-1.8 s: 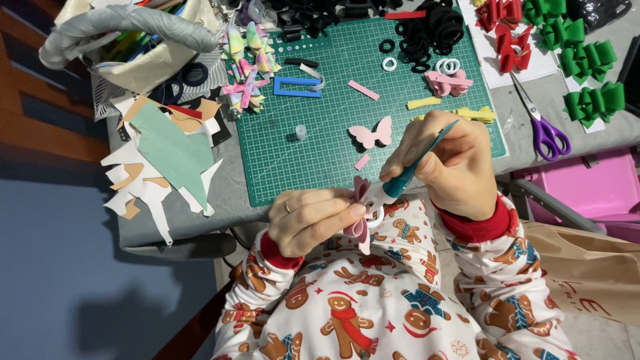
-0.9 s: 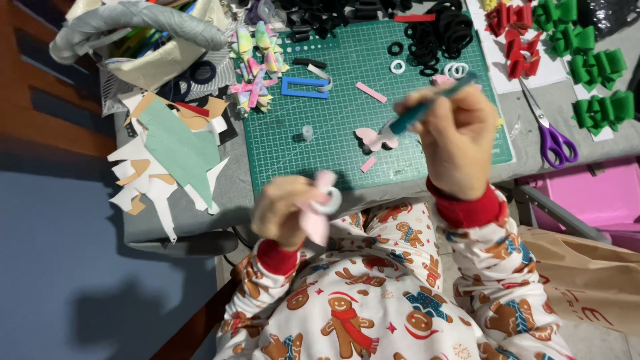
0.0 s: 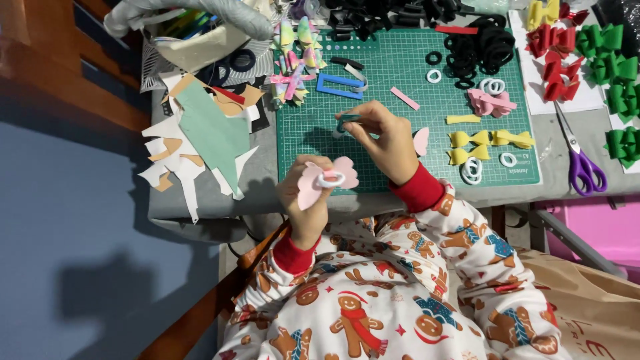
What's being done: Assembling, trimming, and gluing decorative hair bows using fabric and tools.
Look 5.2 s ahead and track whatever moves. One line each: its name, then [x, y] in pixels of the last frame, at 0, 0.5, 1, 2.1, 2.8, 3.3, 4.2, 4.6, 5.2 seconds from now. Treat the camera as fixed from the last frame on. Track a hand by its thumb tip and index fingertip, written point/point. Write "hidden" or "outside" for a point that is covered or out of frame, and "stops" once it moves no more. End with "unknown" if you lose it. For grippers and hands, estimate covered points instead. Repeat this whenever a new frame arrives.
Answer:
pink bow with white hair tie: [328, 180] [333, 184] [337, 180] [339, 172] [295, 164] [322, 168] [372, 176] [376, 179] [378, 181]
teal glue tube: [346, 123] [342, 122] [343, 118] [348, 125] [338, 101] [347, 108] stops
left hand: [337, 175]/[330, 170] [343, 185]/[341, 174] [349, 184]/[346, 173] [349, 175]/[353, 168] [302, 166]/[300, 157] [329, 171]/[332, 160] [379, 186]/[380, 172] [380, 186]/[384, 175] [385, 189]/[388, 179]
right hand: [349, 125]/[351, 116] [343, 133]/[349, 109] [340, 133]/[351, 108] [335, 133]/[343, 104] [327, 120]/[333, 93] [351, 130]/[363, 75] [394, 186]/[402, 176] [397, 190]/[406, 180] [398, 193]/[406, 184]

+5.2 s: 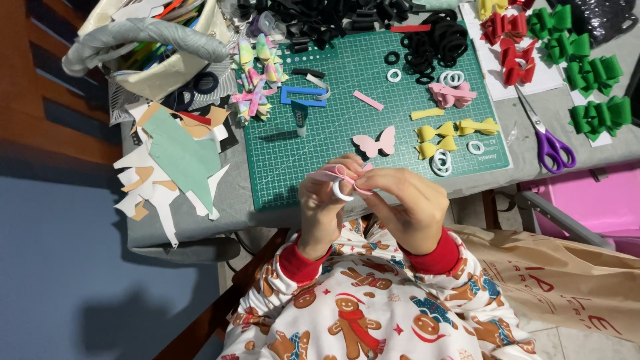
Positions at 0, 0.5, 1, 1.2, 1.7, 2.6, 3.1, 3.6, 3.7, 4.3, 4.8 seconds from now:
pink bow with white hair tie: [341, 181] [343, 178] [338, 177] [331, 176] [319, 174] stops
left hand: [349, 188]/[352, 178] [350, 183]/[354, 176] [345, 182]/[346, 167] [336, 179]/[336, 166] [324, 178]/[326, 166] stops
right hand: [360, 190]/[365, 180] [366, 191]/[378, 178] [372, 195]/[388, 181] [384, 214]/[391, 206] [350, 219]/[351, 210] stops

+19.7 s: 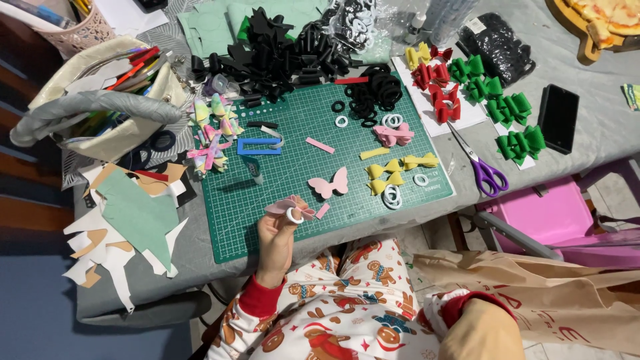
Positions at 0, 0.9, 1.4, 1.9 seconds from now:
right hand: outside/[496, 350] outside/[493, 351] outside/[481, 352] outside/[468, 357]

